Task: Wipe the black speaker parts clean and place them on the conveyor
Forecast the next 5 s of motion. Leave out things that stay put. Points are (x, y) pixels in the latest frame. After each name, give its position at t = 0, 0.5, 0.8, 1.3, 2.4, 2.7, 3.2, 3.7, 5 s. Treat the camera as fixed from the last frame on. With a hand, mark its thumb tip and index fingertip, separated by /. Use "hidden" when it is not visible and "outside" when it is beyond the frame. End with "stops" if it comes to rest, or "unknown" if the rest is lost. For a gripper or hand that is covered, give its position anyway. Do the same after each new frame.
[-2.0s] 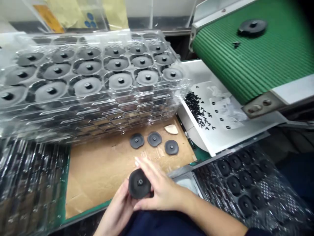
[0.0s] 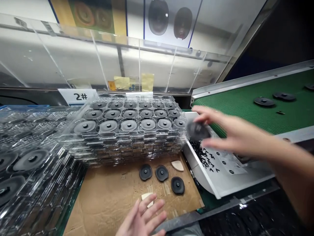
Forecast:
black oval speaker part: (198, 130) (147, 208) (141, 210) (134, 216) (125, 197) (121, 197) (123, 196) (134, 200) (131, 198)
beige wedge sponge: (148, 199) hidden hidden hidden (146, 198) (148, 203) (146, 202) (127, 182) (138, 198)
left hand: (145, 195)/(159, 192) (138, 188)/(148, 177) (131, 193)/(140, 178) (125, 199)/(144, 193) (116, 195)/(126, 188) (112, 195)/(118, 185) (116, 197)/(119, 184) (134, 195)/(137, 187) (127, 198)/(127, 182)
right hand: (201, 140)/(195, 109) outside/(161, 178) (138, 229)/(141, 191) outside/(129, 198) (149, 201)/(148, 190) (149, 209)/(149, 198) (149, 194)/(143, 201) (132, 192)/(124, 190) (143, 202)/(134, 194)

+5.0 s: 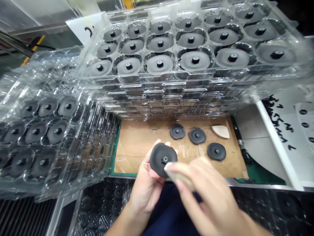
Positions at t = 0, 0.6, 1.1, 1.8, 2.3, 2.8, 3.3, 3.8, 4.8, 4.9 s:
black oval speaker part: (163, 160) (157, 148) (163, 155) (166, 158) (171, 166) (165, 167) (165, 160) (159, 153) (165, 166) (160, 167)
beige wedge sponge: (178, 176) (177, 161) (177, 145) (164, 171) (183, 181) (181, 186) (174, 181) (184, 160) (161, 154) (157, 161)
left hand: (159, 165)/(158, 144) (150, 151)/(154, 138) (161, 161)/(161, 144) (171, 172)/(164, 148) (174, 178)/(166, 150) (171, 174)/(161, 147) (164, 165)/(160, 145) (157, 156)/(154, 139) (169, 167)/(164, 148) (168, 167)/(163, 148)
right hand: (181, 175)/(169, 165) (179, 165)/(175, 156) (178, 149)/(172, 142) (172, 172)/(159, 165) (186, 185)/(173, 185) (187, 180)/(173, 176) (181, 168)/(169, 166) (182, 157)/(178, 156) (165, 161)/(153, 158) (166, 162)/(152, 157)

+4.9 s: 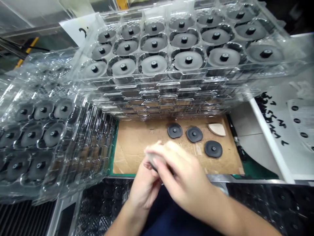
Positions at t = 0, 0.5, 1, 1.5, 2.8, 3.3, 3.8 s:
black oval speaker part: (158, 165) (160, 156) (158, 151) (161, 164) (162, 160) (166, 167) (168, 183)
beige wedge sponge: (154, 159) (171, 172) (188, 164) (155, 149) (167, 175) (181, 170) hidden
left hand: (166, 165)/(161, 146) (159, 158)/(157, 143) (149, 154)/(157, 141) (166, 166)/(165, 153) (167, 168)/(164, 148) (161, 178)/(164, 150) (161, 176)/(174, 161)
right hand: (162, 160)/(149, 155) (175, 167)/(163, 167) (188, 162)/(183, 157) (163, 159)/(152, 154) (163, 172)/(150, 173) (184, 168)/(173, 167) (173, 170)/(154, 177)

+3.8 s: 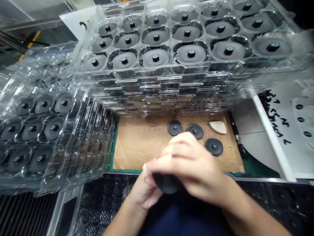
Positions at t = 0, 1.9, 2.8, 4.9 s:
black oval speaker part: (167, 179) hidden (155, 159) (161, 187)
right hand: (172, 165)/(152, 172) (172, 166)/(154, 168) (176, 164)/(171, 161) (164, 165)/(149, 167)

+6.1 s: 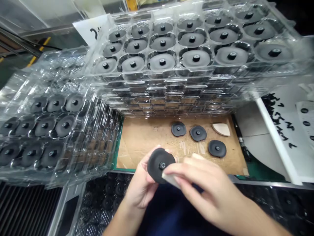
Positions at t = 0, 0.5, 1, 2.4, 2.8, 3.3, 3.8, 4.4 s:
black oval speaker part: (161, 165) (162, 170) (167, 172) (164, 165) (160, 162) (161, 154) (162, 153) (182, 176)
beige wedge sponge: (172, 179) (186, 149) (196, 157) (159, 161) (199, 154) (193, 163) (192, 172) (178, 183)
left hand: (160, 175)/(162, 147) (153, 180)/(166, 151) (153, 181)/(172, 152) (158, 172)/(162, 146) (153, 178)/(159, 144) (152, 160)/(159, 143) (150, 151)/(161, 142) (172, 191)/(176, 153)
right hand: (174, 176)/(162, 175) (188, 147)/(179, 143) (194, 158)/(185, 150) (164, 170)/(151, 164) (199, 156)/(192, 150) (193, 160)/(187, 154) (192, 169)/(186, 163) (197, 193)/(183, 176)

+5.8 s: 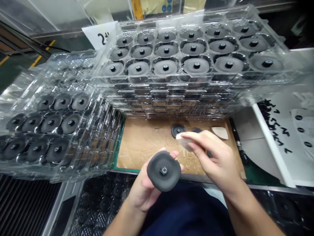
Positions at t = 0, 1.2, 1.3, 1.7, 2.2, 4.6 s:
black oval speaker part: (164, 171) hidden hidden (159, 157) (158, 164) (156, 171)
beige wedge sponge: (185, 142) (149, 179) (155, 175) (179, 159) (154, 152) (147, 156)
right hand: (188, 146)/(177, 141) (170, 167)/(154, 169) (174, 157)/(159, 158) (178, 157)/(172, 154) (163, 162)/(151, 156) (177, 174)/(174, 167)

